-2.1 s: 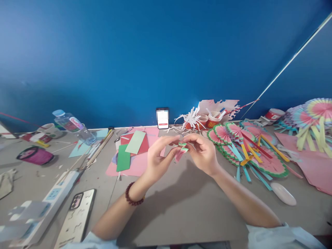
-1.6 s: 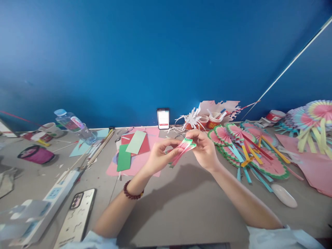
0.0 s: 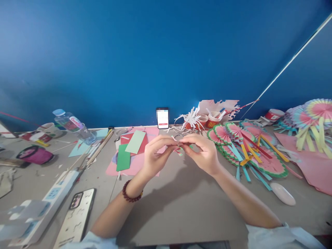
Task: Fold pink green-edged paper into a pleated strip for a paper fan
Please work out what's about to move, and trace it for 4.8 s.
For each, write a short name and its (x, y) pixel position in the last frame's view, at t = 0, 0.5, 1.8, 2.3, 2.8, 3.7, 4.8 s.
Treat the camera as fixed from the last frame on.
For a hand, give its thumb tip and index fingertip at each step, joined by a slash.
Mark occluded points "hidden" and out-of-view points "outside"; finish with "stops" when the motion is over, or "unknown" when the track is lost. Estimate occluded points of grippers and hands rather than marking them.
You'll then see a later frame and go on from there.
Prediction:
right hand: (183, 145)/(179, 143) (184, 145)/(181, 146) (184, 148)/(183, 148) (184, 148)/(184, 148) (184, 147)/(184, 148) (181, 148)/(182, 146) (183, 146)/(182, 146)

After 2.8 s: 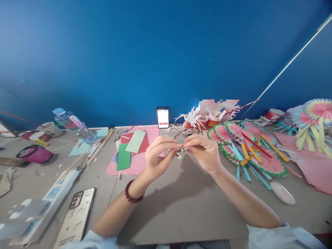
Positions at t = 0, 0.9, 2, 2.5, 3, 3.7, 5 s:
left hand: (177, 149)/(182, 147) (177, 148)/(180, 146) (177, 147)/(181, 146) (180, 150)/(182, 145) stops
right hand: (184, 148)/(184, 149) (181, 148)/(182, 147) (183, 147)/(182, 147) (185, 147)/(183, 146) (184, 149)/(184, 149) (184, 149)/(184, 149) (183, 155)/(184, 150)

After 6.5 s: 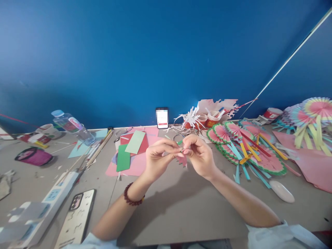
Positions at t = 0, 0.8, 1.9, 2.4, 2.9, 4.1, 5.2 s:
pink green-edged pleated paper: (182, 155) (181, 147) (181, 149) stops
left hand: (183, 155)/(182, 153) (173, 141)/(170, 140) (174, 147)/(177, 144) (174, 147)/(177, 148) (175, 150)/(177, 148) stops
right hand: (183, 149)/(185, 150) (175, 150)/(176, 144) (180, 150)/(177, 150) (176, 150)/(175, 150) (179, 150)/(178, 151) stops

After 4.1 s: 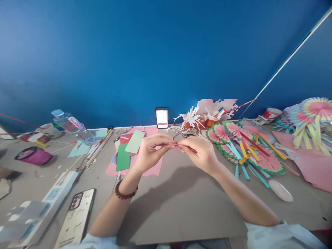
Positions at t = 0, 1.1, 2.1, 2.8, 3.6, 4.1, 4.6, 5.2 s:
left hand: (175, 146)/(178, 144) (174, 147)/(177, 143) (177, 149)/(180, 147) (172, 148)/(172, 146) (172, 147)/(172, 147) (172, 147)/(171, 146) (171, 147)/(172, 151) (168, 146)/(169, 149)

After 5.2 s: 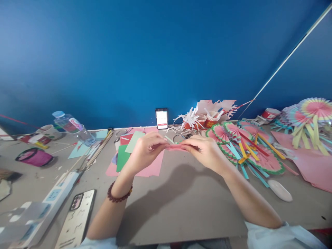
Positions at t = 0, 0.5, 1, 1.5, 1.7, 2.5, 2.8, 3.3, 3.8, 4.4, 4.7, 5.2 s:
pink green-edged pleated paper: (176, 147) (176, 149) (176, 147) (176, 147) (175, 148) (176, 146) (175, 146) (176, 143) (178, 146) (176, 143) (176, 141) (177, 138)
left hand: (169, 144)/(170, 147) (171, 146)/(171, 150) (169, 144)/(169, 149) (169, 144)/(171, 149) (169, 144)/(169, 150) (166, 144)/(168, 149) (167, 149)/(168, 142) (164, 143)/(165, 141) (166, 144)/(166, 142) (169, 148)/(167, 138) (169, 147)/(170, 140) (167, 143)/(170, 140)
right hand: (183, 146)/(179, 147) (185, 144)/(178, 150) (181, 148)/(178, 144) (183, 144)/(180, 146) (182, 145)/(179, 147) (184, 142)/(183, 144) (187, 141)/(185, 143) (189, 138)/(185, 139) (184, 151)/(181, 142) (184, 141)/(181, 142) (184, 137)/(179, 139) (184, 136)/(179, 138)

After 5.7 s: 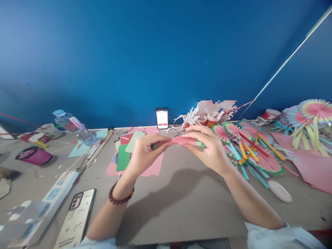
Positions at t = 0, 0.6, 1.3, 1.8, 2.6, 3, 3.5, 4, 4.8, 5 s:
pink green-edged pleated paper: (178, 140) (178, 140) (183, 152) (179, 144) (180, 145) (180, 146) (179, 145) (178, 146) (175, 151) (176, 152)
left hand: (171, 143)/(171, 140) (167, 141)/(165, 136) (172, 146)/(174, 148) (177, 142)/(175, 139) (180, 142)/(177, 141) (177, 141)/(176, 138) (176, 136)/(177, 137) (174, 136)/(174, 138) (173, 136)/(170, 141) (172, 135)/(171, 136)
right hand: (185, 145)/(182, 136) (185, 144)/(184, 138) (181, 149)/(178, 144) (178, 144)/(179, 141) (178, 141)/(180, 140) (177, 141)/(179, 139) (176, 138)/(180, 138) (174, 139)/(178, 138) (171, 144)/(173, 143) (171, 144)/(173, 143)

